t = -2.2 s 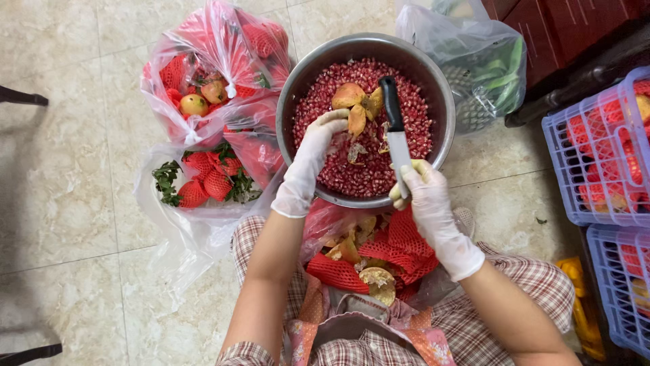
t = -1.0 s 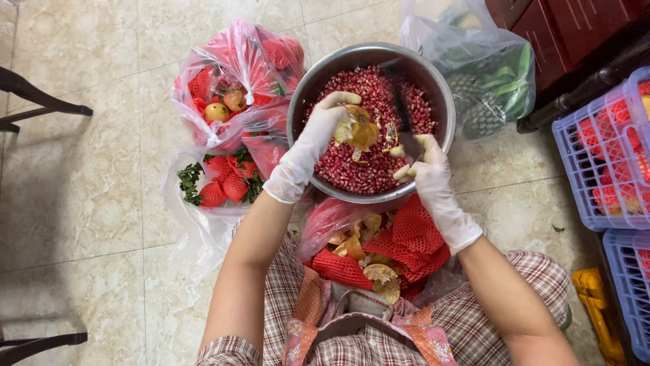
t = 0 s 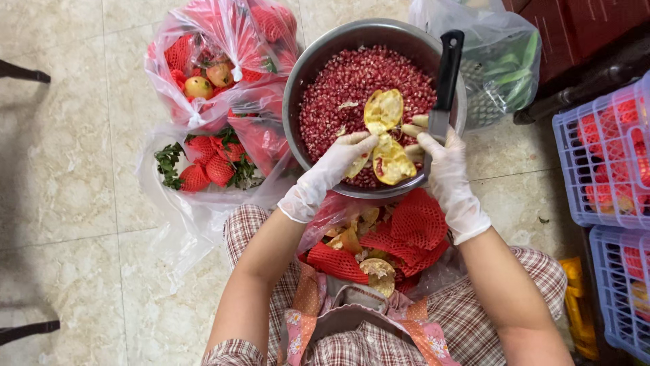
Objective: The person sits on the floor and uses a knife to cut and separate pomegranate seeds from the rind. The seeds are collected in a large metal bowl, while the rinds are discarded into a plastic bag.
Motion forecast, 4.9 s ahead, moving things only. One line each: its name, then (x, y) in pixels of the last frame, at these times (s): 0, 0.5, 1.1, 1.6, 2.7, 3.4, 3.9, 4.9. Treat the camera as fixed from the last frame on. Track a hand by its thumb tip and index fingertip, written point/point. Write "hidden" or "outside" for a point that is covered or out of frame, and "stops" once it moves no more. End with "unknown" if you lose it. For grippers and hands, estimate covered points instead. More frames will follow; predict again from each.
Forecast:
black-handled knife: (440, 114) (410, 133) (412, 132) (411, 129) (411, 130) (420, 127) (406, 127) (432, 121)
large split pomegranate rind: (383, 140) (369, 122) (373, 126) (373, 124) (373, 130) (377, 123) (375, 122) (379, 139)
left hand: (375, 138)/(383, 139) (371, 133)/(370, 116) (371, 133)/(376, 125) (379, 140)/(380, 128) (365, 135)/(375, 127) (373, 155)/(380, 120) (378, 167)/(391, 129) (362, 128)/(377, 128)
right hand: (421, 133)/(419, 121) (388, 147)/(392, 136) (389, 143)/(396, 139) (387, 145)/(388, 142) (389, 149)/(390, 141) (399, 145)/(400, 137) (383, 153)/(388, 141) (414, 131)/(410, 130)

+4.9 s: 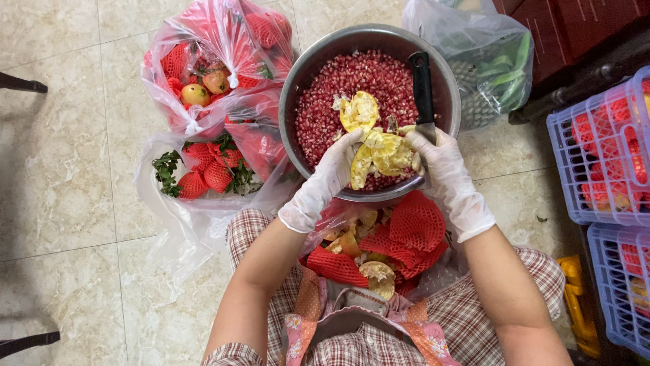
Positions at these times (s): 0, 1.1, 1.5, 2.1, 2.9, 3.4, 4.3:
black-handled knife: (426, 123) (401, 134) (396, 137) (412, 124) (494, 168) (462, 188) (405, 152)
large split pomegranate rind: (374, 142) (365, 165) (363, 165) (367, 163) (375, 210) (362, 229) (362, 229)
red foam fruit net: (417, 221) (417, 221) (417, 221) (417, 221) (417, 221) (413, 229) (388, 222)
left hand: (356, 132)/(371, 131) (364, 140)/(368, 134) (364, 140)/(367, 134) (362, 139)/(369, 135) (374, 242)/(378, 217) (408, 247)/(408, 233) (345, 123)/(349, 121)
right hand: (408, 134)/(404, 132) (376, 156)/(387, 143) (377, 157)/(387, 145) (394, 137)/(400, 134) (465, 173)/(464, 170) (443, 199)/(440, 205) (401, 160)/(399, 155)

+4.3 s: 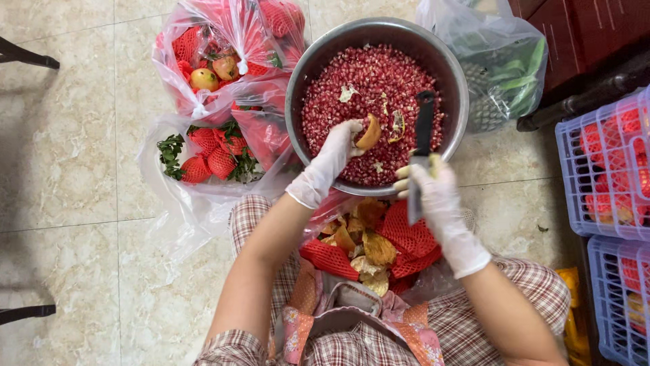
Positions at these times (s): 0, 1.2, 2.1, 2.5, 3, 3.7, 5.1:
black-handled knife: (419, 158) (393, 145) (416, 131) (391, 146) (377, 150) (402, 134) (430, 159)
small orange pomegranate wedge: (370, 132) (378, 127) (378, 116) (378, 116) (375, 121) (380, 108) (371, 207)
left hand: (360, 125)/(363, 123) (371, 110)/(381, 108) (368, 107)/(378, 109) (369, 105)/(380, 105) (367, 109)/(382, 109) (370, 109)/(377, 97) (348, 128)/(344, 119)
right hand: (415, 165)/(413, 160) (392, 159)/(383, 165) (394, 160)/(384, 164) (392, 160)/(382, 163) (385, 163)/(379, 168) (403, 161)/(395, 164) (431, 181)/(423, 171)

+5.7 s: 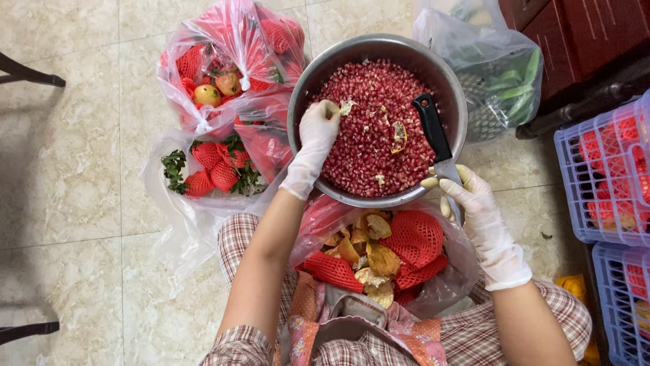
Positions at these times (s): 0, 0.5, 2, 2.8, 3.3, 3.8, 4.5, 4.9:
black-handled knife: (444, 162) (459, 158) (471, 146) (405, 128) (384, 141) (377, 149) (420, 123) (420, 123)
small yellow pomegranate wedge: (399, 136) (399, 136) (398, 147) (382, 127) (380, 136) (377, 135) (397, 139) (384, 146)
left hand: (340, 113)/(336, 114) (345, 99)/(345, 99) (401, 130)/(397, 127) (368, 114)/(380, 117) (370, 118)/(379, 118) (374, 122)/(384, 109) (384, 136)/(389, 125) (383, 135)/(379, 121)
right hand: (444, 182)/(436, 176) (450, 175)/(443, 167) (464, 157)/(455, 153) (411, 171)/(408, 168) (396, 177)/(391, 182) (385, 176)/(382, 181) (403, 143)/(398, 137) (393, 146)/(390, 143)

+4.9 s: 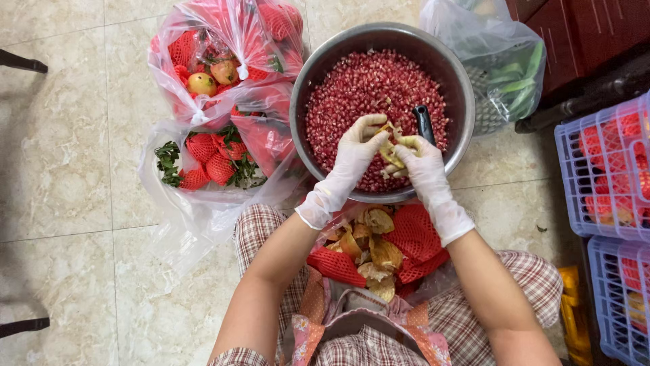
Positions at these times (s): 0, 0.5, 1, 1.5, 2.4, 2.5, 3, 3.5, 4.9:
small yellow pomegranate wedge: (388, 146) (393, 154) (388, 150) (388, 141) (394, 192) (389, 214) (375, 270) stops
left hand: (386, 135)/(383, 119) (389, 138)/(392, 137) (379, 131)/(383, 131) (374, 133)/(379, 132) (388, 177)/(390, 177) (385, 197)/(386, 197) (369, 161)/(362, 151) (362, 151)/(357, 146) (373, 101)/(375, 101)
right hand: (397, 146)/(394, 142) (401, 147)/(398, 139) (409, 148)/(400, 139) (400, 149)/(396, 144) (407, 161)/(405, 154) (425, 157)/(425, 137) (385, 173)/(389, 160) (411, 146)/(411, 135) (394, 263)/(380, 235)

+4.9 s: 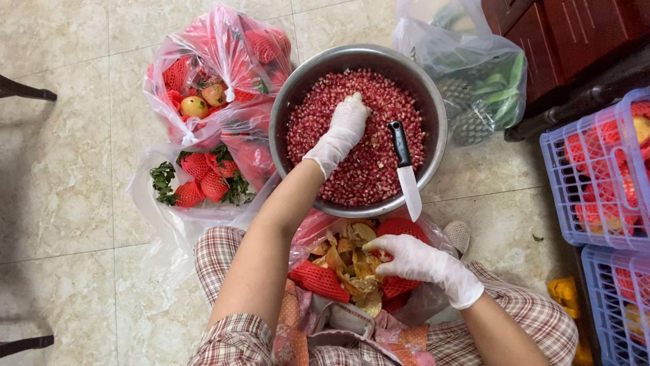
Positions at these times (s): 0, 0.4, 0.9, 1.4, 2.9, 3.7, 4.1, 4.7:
left hand: (361, 115)/(363, 115) (358, 113)/(359, 113) (367, 104)/(371, 102) (380, 141)/(377, 139) (376, 105)/(375, 87) (366, 168)/(372, 158) (367, 169)/(370, 166) (367, 172)/(370, 167)
right hand: (379, 274)/(366, 247) (382, 262)/(372, 242) (379, 260)/(371, 241) (379, 257)/(371, 238) (403, 219)/(398, 202) (380, 164)/(377, 156) (378, 170)/(379, 161) (382, 171)/(381, 167)

